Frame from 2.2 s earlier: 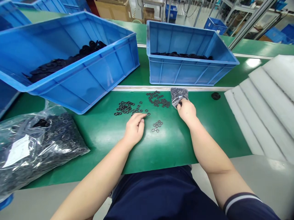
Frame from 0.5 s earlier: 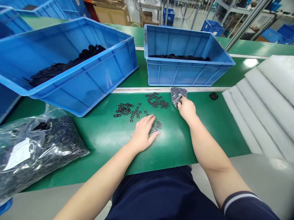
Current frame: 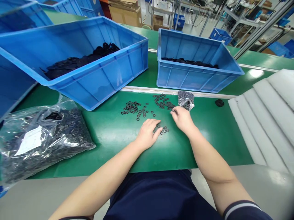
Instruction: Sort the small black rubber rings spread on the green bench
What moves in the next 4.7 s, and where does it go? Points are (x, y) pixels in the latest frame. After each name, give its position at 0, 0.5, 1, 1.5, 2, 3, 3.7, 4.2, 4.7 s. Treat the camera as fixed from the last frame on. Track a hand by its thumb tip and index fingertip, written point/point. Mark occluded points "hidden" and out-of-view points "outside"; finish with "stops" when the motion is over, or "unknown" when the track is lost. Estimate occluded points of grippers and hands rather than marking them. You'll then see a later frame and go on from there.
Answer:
left hand: (162, 129)/(162, 122) (157, 124)/(157, 119) (160, 119)/(159, 120) (154, 123)/(154, 122) (142, 122)/(142, 123) (135, 117)/(134, 118) (137, 117)/(138, 118) (137, 120)/(138, 121) (142, 126)/(144, 124)
right hand: (172, 112)/(171, 111) (161, 119)/(160, 119) (189, 121)/(189, 121) (179, 128)/(176, 129) (163, 116)/(162, 114) (161, 115)/(159, 116) (154, 115)/(153, 116) (155, 119)/(153, 120) (171, 116)/(168, 115)

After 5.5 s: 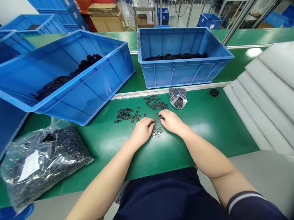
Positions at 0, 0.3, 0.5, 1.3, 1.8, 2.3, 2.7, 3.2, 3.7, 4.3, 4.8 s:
left hand: (154, 124)/(155, 124) (158, 118)/(159, 119) (150, 119)/(150, 120) (137, 120)/(139, 120) (139, 122)/(140, 122) (142, 126)/(141, 122) (145, 128)/(143, 123) (142, 125)/(144, 121) (142, 119)/(143, 119) (137, 118)/(139, 119) (138, 123)/(139, 124)
right hand: (161, 119)/(158, 116) (163, 118)/(161, 118) (161, 119)/(161, 119) (154, 119)/(153, 118) (152, 120)/(150, 120) (146, 115)/(144, 114) (146, 119)/(146, 121) (159, 114)/(157, 112) (161, 114)/(160, 114) (163, 114)/(162, 113) (150, 116)/(149, 116)

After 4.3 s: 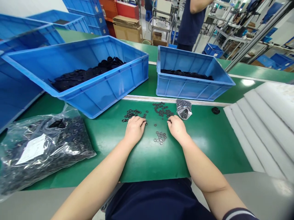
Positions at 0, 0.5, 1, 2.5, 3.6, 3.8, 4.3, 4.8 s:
left hand: (145, 121)/(146, 122) (145, 126)/(145, 127) (139, 123)/(140, 124) (145, 125)/(148, 126) (150, 131)/(151, 126) (150, 130)/(152, 124) (154, 137)/(161, 127) (172, 140)/(168, 121)
right hand: (169, 121)/(167, 121) (157, 121)/(156, 122) (146, 124)/(146, 124) (154, 123)/(153, 124) (163, 125)/(162, 125) (170, 122)/(169, 124) (181, 114)/(183, 109) (177, 110)/(181, 108)

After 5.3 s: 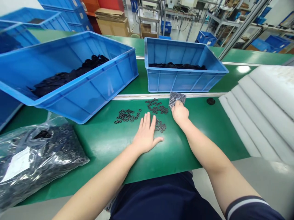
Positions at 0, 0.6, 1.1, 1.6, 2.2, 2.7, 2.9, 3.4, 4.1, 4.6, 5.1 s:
left hand: (165, 138)/(157, 117) (156, 130)/(147, 111) (170, 122)/(157, 105) (151, 129)/(142, 114) (129, 122)/(129, 116) (144, 129)/(143, 128) (145, 129)/(145, 130) (146, 126)/(145, 125) (135, 123)/(135, 124) (136, 124)/(137, 121) (138, 122)/(138, 123)
right hand: (175, 106)/(177, 104) (174, 106)/(176, 106) (175, 106)/(176, 106) (174, 107)/(175, 107) (176, 106)/(176, 106) (177, 105)/(176, 105) (163, 120)/(162, 121) (156, 129)/(157, 127) (156, 129)/(154, 128) (161, 130)/(159, 129) (162, 134)/(159, 132)

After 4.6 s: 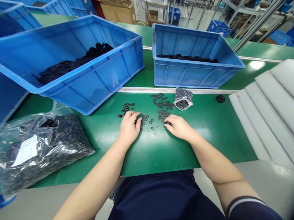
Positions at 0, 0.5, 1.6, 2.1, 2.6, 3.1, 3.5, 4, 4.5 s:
left hand: (141, 118)/(142, 115) (142, 116)/(142, 117) (160, 130)/(158, 134) (143, 140)/(144, 138) (143, 142)/(143, 141) (142, 129)/(140, 130) (143, 130)/(141, 130) (142, 132)/(143, 131) (147, 137)/(150, 128)
right hand: (165, 126)/(163, 124) (166, 129)/(164, 128) (163, 127)/(162, 127) (153, 129)/(153, 129) unknown

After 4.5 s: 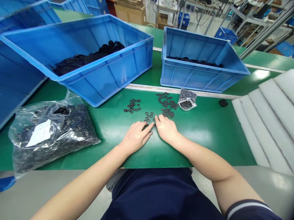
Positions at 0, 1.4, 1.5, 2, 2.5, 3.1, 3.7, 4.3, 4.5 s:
bunch of small black rubber rings: (149, 117) (149, 117) (149, 117) (149, 119) (151, 117) (150, 117) (157, 112) (167, 111) (171, 110)
left hand: (151, 133)/(154, 124) (164, 142)/(168, 125) (165, 142)/(168, 125) (162, 129)/(161, 120) (166, 121)/(165, 116) (143, 119)/(144, 115) (162, 114)/(163, 115) (169, 113)/(167, 114) (170, 113)/(168, 114)
right hand: (158, 123)/(155, 118) (184, 105)/(187, 104) (185, 105)/(186, 104) (186, 106)/(187, 106) (187, 106)/(187, 106) (189, 108)/(189, 108) (189, 108)/(187, 109) (168, 129)/(168, 133) (168, 130)/(166, 129)

